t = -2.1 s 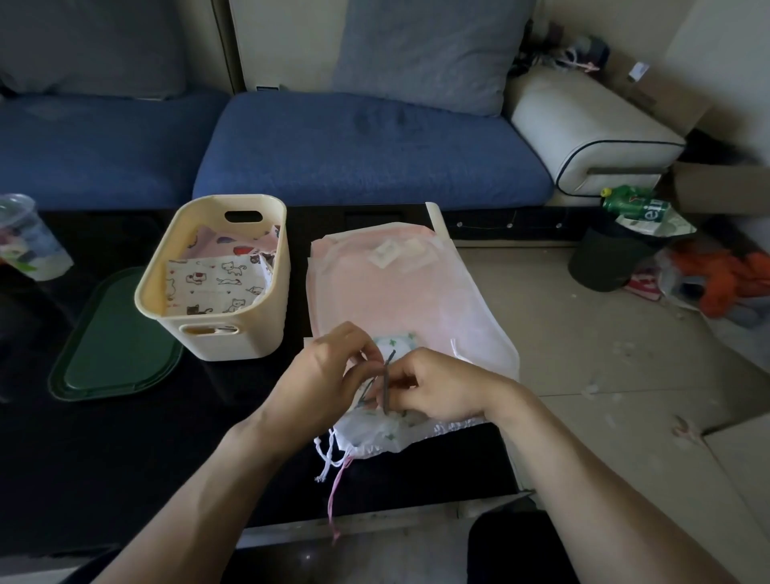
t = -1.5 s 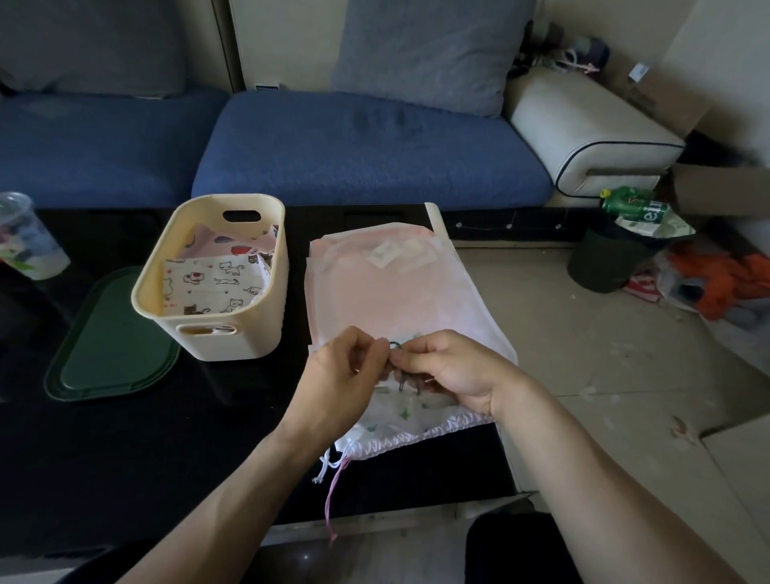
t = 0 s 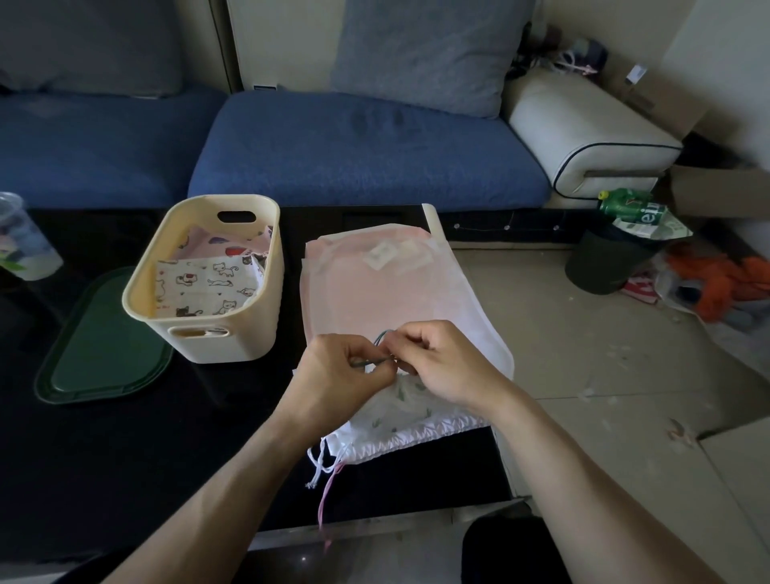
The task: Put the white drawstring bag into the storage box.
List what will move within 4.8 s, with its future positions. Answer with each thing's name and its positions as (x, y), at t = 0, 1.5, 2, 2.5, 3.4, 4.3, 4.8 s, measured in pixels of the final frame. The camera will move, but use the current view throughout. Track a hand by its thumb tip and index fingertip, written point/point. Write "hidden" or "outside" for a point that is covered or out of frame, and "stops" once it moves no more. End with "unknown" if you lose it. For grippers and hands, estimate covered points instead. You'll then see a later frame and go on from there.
white cactus-print drawstring bag: (387, 397) (381, 380) (382, 370) (383, 370) (375, 373) (379, 376) (386, 386)
left hand: (395, 363)/(397, 367) (388, 362)/(370, 381) (377, 340)/(376, 352) (389, 357)/(387, 367) (373, 367)/(363, 386) (383, 373)/(393, 381) (397, 369)/(403, 383)
right hand: (387, 332)/(384, 363) (381, 368)/(388, 365) (440, 312)/(452, 341) (463, 285)/(454, 295) (398, 387)/(389, 370) (402, 398)/(404, 403) (399, 347)/(408, 373)

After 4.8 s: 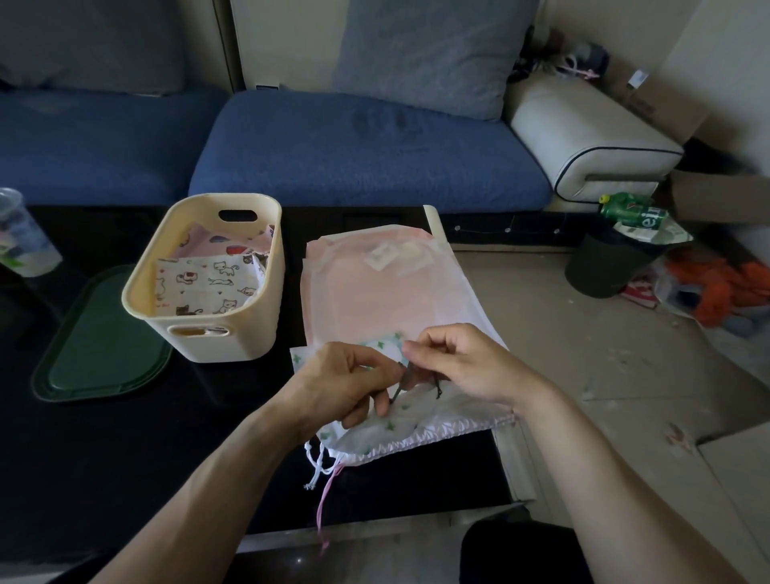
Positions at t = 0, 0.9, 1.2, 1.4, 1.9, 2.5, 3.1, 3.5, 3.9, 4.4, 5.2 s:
white cactus-print drawstring bag: (387, 388) (389, 391) (386, 396) (373, 401) (383, 391) (382, 390) (375, 388) (373, 379) (369, 383) (367, 376) (366, 376)
left hand: (398, 370)/(405, 385) (384, 339)/(389, 374) (391, 347)/(385, 382) (401, 368)/(385, 397) (387, 350)/(383, 377) (391, 355)/(404, 369) (373, 359)/(383, 352) (371, 352)/(368, 348) (372, 352)/(375, 360) (375, 344)/(377, 355) (349, 346)/(360, 359)
right hand: (401, 349)/(409, 375) (403, 353)/(409, 349) (393, 374)/(398, 370) (400, 392)/(404, 386) (389, 370)/(396, 366) (399, 331)/(406, 342) (379, 369)/(381, 358) (386, 369)/(390, 368) (383, 369)/(389, 371) (374, 363)/(388, 359) (392, 426)/(419, 432)

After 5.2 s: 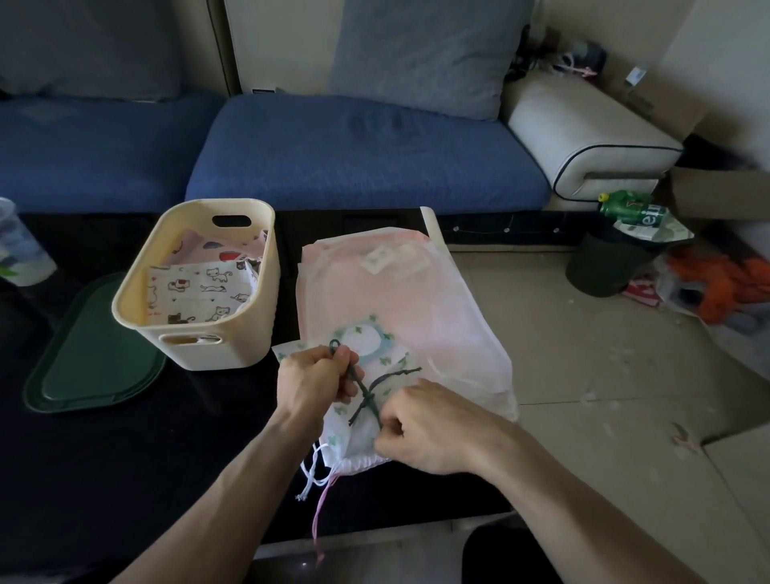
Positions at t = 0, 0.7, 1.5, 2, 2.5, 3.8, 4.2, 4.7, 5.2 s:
white cactus-print drawstring bag: (361, 383) (367, 379) (347, 359) (281, 354) (203, 226) (162, 248) (213, 249) stops
left hand: (344, 352)/(355, 365) (372, 337)/(366, 376) (338, 401)/(310, 306) (233, 331)/(238, 334) (137, 218)/(93, 198) (246, 188)/(247, 181) (376, 381)/(365, 371) (361, 385)/(351, 382) (312, 344)/(310, 337)
right hand: (387, 434)/(415, 440) (408, 369)/(424, 392) (386, 356)/(378, 315) (317, 312)/(303, 314) (246, 192)/(261, 212) (359, 238)/(357, 226) (400, 351)/(407, 349) (420, 409)/(414, 382) (469, 364)/(475, 358)

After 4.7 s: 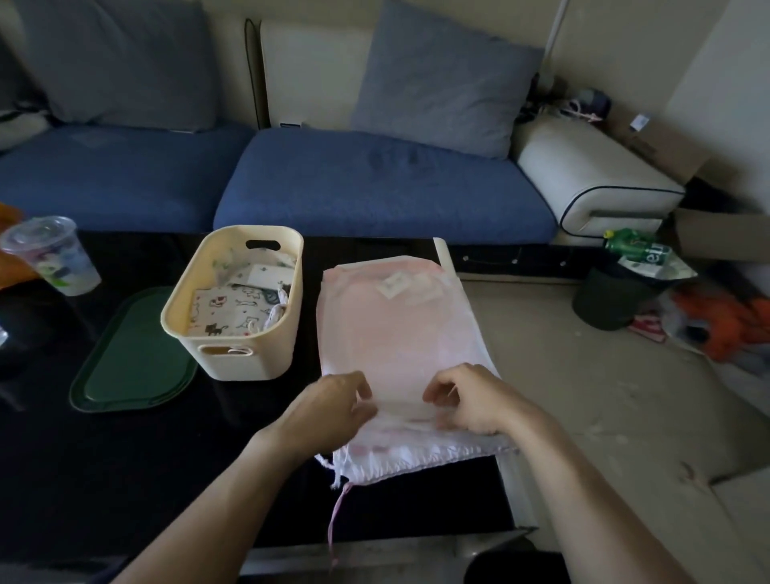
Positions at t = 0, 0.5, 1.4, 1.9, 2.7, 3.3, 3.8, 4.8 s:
left hand: (376, 400)/(366, 398) (334, 360)/(332, 353) (303, 372)/(295, 380) (326, 345)/(320, 370) (336, 342)/(345, 365) (320, 366)/(301, 398) (319, 371)/(299, 407) (342, 317)/(316, 352)
right hand: (429, 426)/(424, 400) (476, 385)/(482, 380) (562, 303)/(561, 308) (483, 348)/(479, 351) (487, 366)/(479, 363) (472, 385)/(485, 397) (462, 334)/(458, 346) (448, 326)/(488, 343)

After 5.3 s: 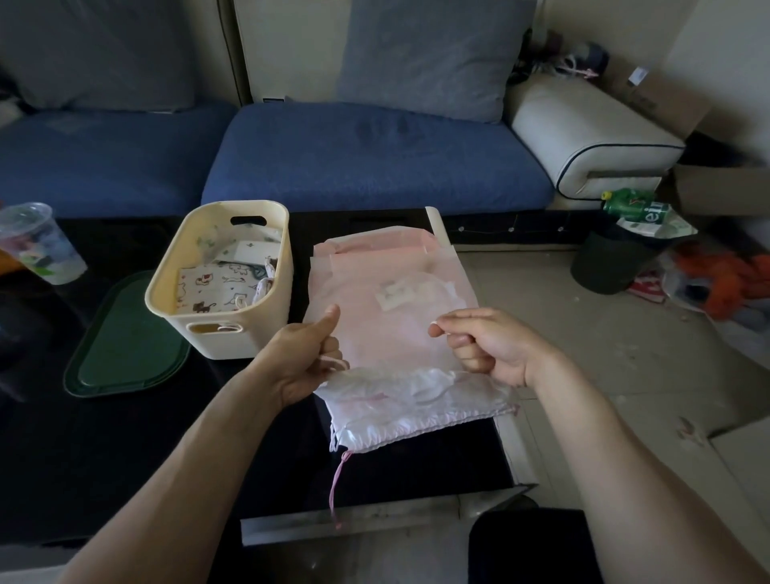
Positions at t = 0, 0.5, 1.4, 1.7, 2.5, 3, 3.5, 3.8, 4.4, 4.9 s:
left hand: (342, 308)/(324, 328) (323, 299)/(314, 325) (383, 345)/(354, 370) (372, 362)/(324, 396) (363, 327)/(367, 347) (363, 325)/(372, 341) (364, 305)/(378, 312) (379, 322)/(385, 346) (388, 336)/(384, 342) (383, 335)/(367, 359)
right hand: (437, 326)/(431, 337) (462, 347)/(462, 356) (400, 299)/(396, 293) (427, 313)/(424, 325) (370, 341)/(424, 365) (385, 308)/(384, 324) (398, 351)/(392, 374) (387, 345)/(390, 375) (389, 334)/(396, 363) (386, 328)/(386, 352)

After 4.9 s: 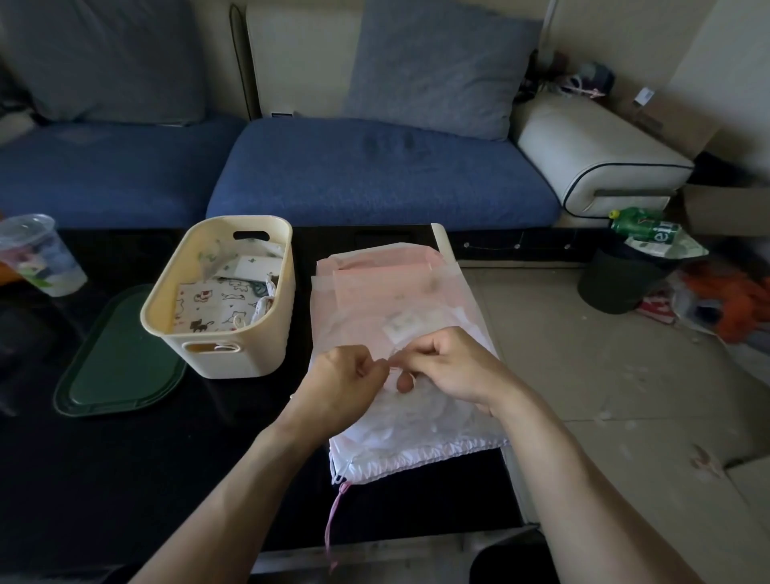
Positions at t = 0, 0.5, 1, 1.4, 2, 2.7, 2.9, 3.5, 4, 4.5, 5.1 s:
translucent white drawstring bag: (405, 367) (406, 370) (405, 369) (404, 371) (404, 370) (403, 368) (400, 366) (398, 368) (404, 365) (404, 369) (392, 359)
left hand: (386, 359)/(368, 384) (386, 358)/(390, 364) (404, 364)/(389, 370) (403, 370)/(398, 386) (413, 370)/(398, 337) (383, 382)/(388, 399) (388, 376)/(365, 380) (359, 357)/(370, 373) (377, 367)/(373, 383) (398, 377)/(384, 395) (377, 350)/(366, 367)
right hand: (389, 353)/(389, 378) (384, 360)/(385, 375) (396, 350)/(392, 365) (392, 347)/(390, 364) (397, 342)/(399, 355) (392, 389)/(397, 370) (386, 381)/(390, 377) (400, 346)/(410, 382) (489, 281)/(481, 298) (395, 364)/(388, 361) (425, 349)/(440, 361)

